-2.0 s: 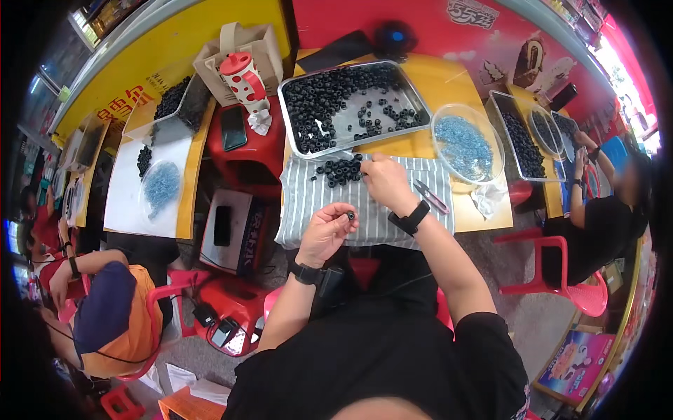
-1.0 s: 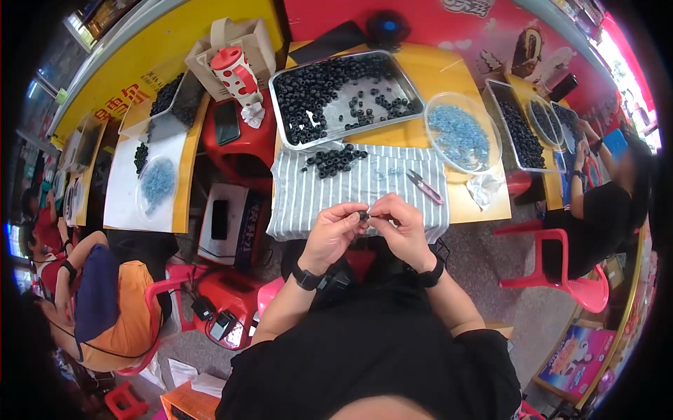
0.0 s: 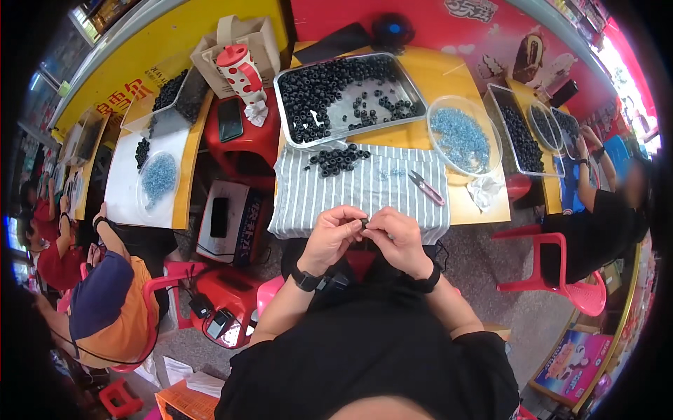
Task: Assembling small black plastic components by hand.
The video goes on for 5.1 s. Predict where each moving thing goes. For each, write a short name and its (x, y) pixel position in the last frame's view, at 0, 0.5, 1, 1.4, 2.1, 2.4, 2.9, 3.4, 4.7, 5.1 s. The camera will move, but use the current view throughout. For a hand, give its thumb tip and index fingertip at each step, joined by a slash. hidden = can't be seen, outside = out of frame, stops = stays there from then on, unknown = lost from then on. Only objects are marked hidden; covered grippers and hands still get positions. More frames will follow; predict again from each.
left hand: (356, 223)/(362, 215) (360, 227)/(368, 207) (358, 231)/(367, 213) (358, 229)/(367, 215) (363, 228)/(373, 211) (361, 224)/(371, 208) (332, 204)/(342, 193) (295, 169)/(295, 156) (274, 110)/(276, 107) (279, 112)/(281, 109)
right hand: (368, 233)/(372, 228) (366, 239)/(360, 220) (363, 242)/(362, 232) (365, 241)/(365, 231) (369, 237)/(367, 227) (368, 235)/(368, 225) (523, 139)/(532, 131) (364, 143)/(359, 130) (411, 82)/(415, 77) (406, 92)/(410, 85)

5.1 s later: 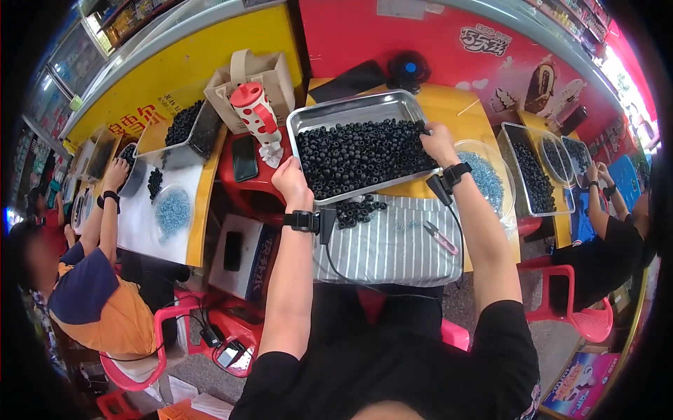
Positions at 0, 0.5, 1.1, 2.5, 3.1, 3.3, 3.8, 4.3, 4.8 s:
handful of black plastic parts: hidden hidden hidden hidden hidden hidden (351, 176) (358, 166) (359, 160)
left hand: (295, 156)/(296, 153) (308, 174)/(298, 162) (315, 184)/(301, 162) (312, 184)/(301, 164) (313, 183)/(301, 164) (313, 183)/(301, 164) (336, 185)/(336, 178) (351, 170)/(354, 157) (350, 166)/(353, 146)
right hand: (421, 135)/(425, 127) (352, 179)/(346, 176) (406, 136)/(404, 130) (359, 162)/(364, 153) (371, 149)/(373, 150) (354, 164)/(361, 163) (363, 154)/(377, 164) (355, 142)/(356, 154) (361, 136)/(357, 148)

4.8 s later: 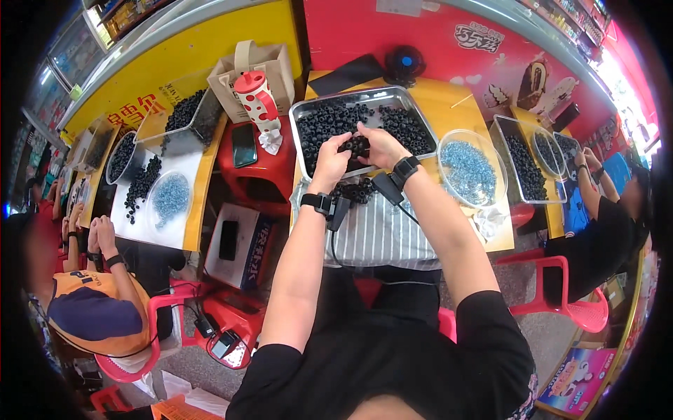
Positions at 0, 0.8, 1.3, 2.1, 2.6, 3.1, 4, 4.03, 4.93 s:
handful of black plastic parts: hidden (342, 158) (349, 157) (353, 149) (359, 140) (357, 146) (357, 189) (358, 189) (356, 199)
left hand: (347, 152)/(350, 134) (316, 156)/(322, 148) (340, 148)/(341, 145) (346, 136)/(354, 128) (348, 125)/(358, 124) (342, 131)/(352, 131) (353, 198)/(356, 187) (353, 199)/(357, 188) (336, 232)/(337, 217)
right hand: (359, 123)/(354, 135) (379, 132)/(379, 129) (353, 143)/(364, 141) (353, 125)/(354, 134) (364, 117)/(358, 128) (372, 124)/(368, 134) (362, 196)/(362, 186) (363, 197)/(362, 186) (377, 228)/(376, 223)

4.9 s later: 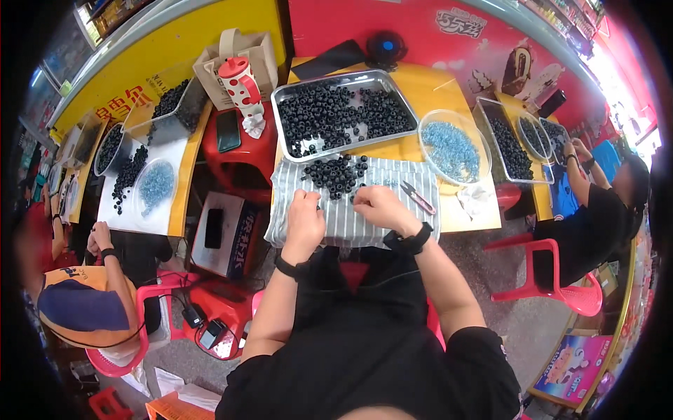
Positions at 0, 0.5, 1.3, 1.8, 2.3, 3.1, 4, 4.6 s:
left hand: (318, 211)/(319, 196) (324, 209)/(322, 199) (349, 226)/(359, 217) (343, 221)/(348, 213) stops
right hand: (359, 206)/(358, 201) (377, 220)/(376, 216) (360, 233)/(356, 220) (376, 192)/(376, 188) (384, 200)/(384, 194) (379, 200)/(379, 198) (387, 210)/(385, 204) (360, 222)/(357, 218)

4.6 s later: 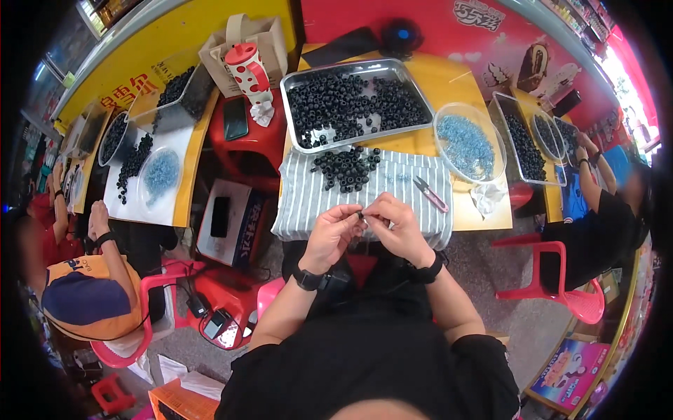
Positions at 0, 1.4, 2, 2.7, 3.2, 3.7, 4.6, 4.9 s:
small black plastic ring: (361, 215) (344, 195) stops
small black plastic ring: hidden (348, 211) (351, 212) (366, 226) (373, 241) (374, 240) hidden hidden
left hand: (353, 215)/(360, 208) (340, 212)/(347, 203) (344, 213)/(350, 204) (358, 230)/(365, 219) (367, 241)/(369, 206) (368, 243)/(375, 214) outside outside/(278, 413)
right hand: (371, 218)/(368, 214) (362, 189)/(366, 187) (385, 205)/(387, 203) (369, 235)/(374, 232) (373, 248)/(368, 233) (377, 248)/(375, 237) (380, 209)/(380, 198) (347, 201)/(352, 196)

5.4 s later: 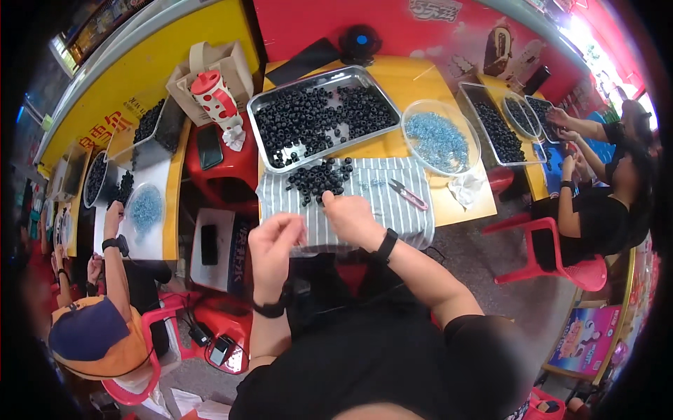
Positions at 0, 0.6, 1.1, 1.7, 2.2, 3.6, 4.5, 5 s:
small black plastic ring: hidden (333, 222) (326, 224) (334, 228) (319, 234) (329, 229) (345, 241) (346, 255)
left hand: (302, 233)/(305, 228) (326, 218)/(333, 214) (321, 226)/(327, 217) (328, 231)/(334, 220) (312, 237)/(319, 224) (322, 233)/(329, 224) (341, 245)/(343, 225) (342, 255)/(345, 231)
right hand: (332, 212)/(332, 205) (370, 198)/(370, 196) (346, 218)/(348, 214) (342, 232)/(341, 229) (328, 218)/(330, 215) (354, 226)/(355, 220) (350, 244)/(348, 238) (347, 261)/(341, 251)

